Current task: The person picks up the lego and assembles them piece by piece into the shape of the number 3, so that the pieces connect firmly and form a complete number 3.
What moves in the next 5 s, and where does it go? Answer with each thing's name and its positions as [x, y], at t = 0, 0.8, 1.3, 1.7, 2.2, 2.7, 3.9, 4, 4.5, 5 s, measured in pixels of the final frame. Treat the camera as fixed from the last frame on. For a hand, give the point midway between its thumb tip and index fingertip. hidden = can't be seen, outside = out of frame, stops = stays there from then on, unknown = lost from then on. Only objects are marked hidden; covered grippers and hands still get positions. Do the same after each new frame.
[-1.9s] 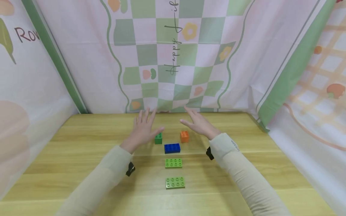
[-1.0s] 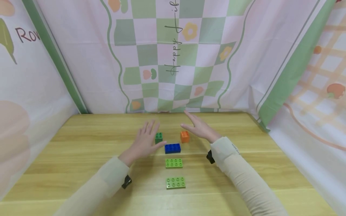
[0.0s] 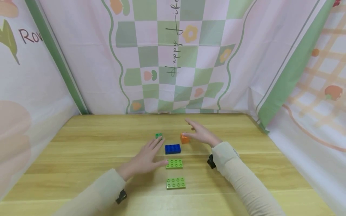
left hand: [173, 149] [175, 162] [177, 167] [177, 169] [177, 171] [178, 178] [177, 184] [177, 184] [177, 182] [176, 180]
right hand: [191, 126] [191, 131] [192, 132] [192, 133] [192, 134] [192, 135] [193, 135] stops

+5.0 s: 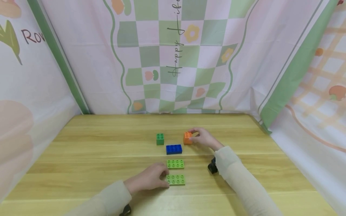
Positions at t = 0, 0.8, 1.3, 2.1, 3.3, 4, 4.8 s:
orange square brick: [188, 138] [189, 138] [185, 143] [182, 157] [181, 167] [181, 173] [181, 175]
right hand: [196, 135] [197, 136] [194, 142] [190, 156] [188, 165] [187, 172] [187, 174]

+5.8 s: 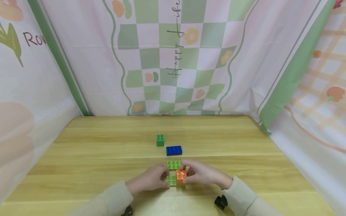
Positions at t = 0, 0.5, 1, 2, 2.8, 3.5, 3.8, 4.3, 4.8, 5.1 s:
right hand: [189, 177] [189, 178] [189, 177] [189, 176] [190, 166] [189, 161] [188, 161] [188, 162] stops

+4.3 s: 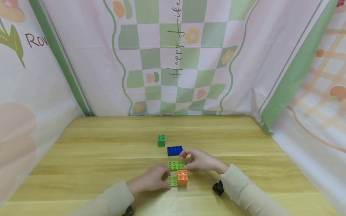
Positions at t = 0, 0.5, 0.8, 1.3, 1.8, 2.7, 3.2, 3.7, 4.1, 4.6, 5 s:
lime green flat brick: [176, 165] [176, 165] [176, 165] [177, 165] [177, 166] [179, 160] [180, 160] [181, 164] [180, 167] [179, 170] [178, 173]
right hand: [189, 162] [188, 164] [189, 164] [189, 166] [190, 166] [192, 161] [193, 162] [193, 166] [193, 168] [192, 171] [191, 173]

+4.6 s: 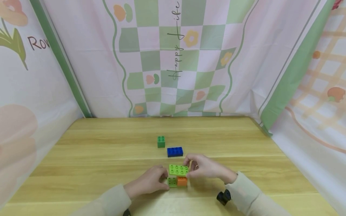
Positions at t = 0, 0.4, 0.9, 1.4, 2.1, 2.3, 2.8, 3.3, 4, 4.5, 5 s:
left hand: [176, 184] [176, 184] [176, 184] [176, 184] [176, 185] [176, 185] [176, 185] [176, 184] [176, 184] [176, 184] [172, 173]

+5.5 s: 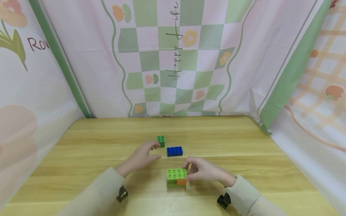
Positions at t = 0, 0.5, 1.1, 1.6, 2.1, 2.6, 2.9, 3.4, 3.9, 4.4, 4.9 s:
dark green square brick: [161, 142] [161, 142] [161, 142] [161, 142] [161, 141] [161, 142] [161, 142] [162, 142] [163, 144] [167, 148] [169, 150]
left hand: [168, 151] [169, 140] [166, 136] [167, 137] [167, 138] [167, 139] [167, 139] [167, 140] [169, 142] [173, 146] [175, 148]

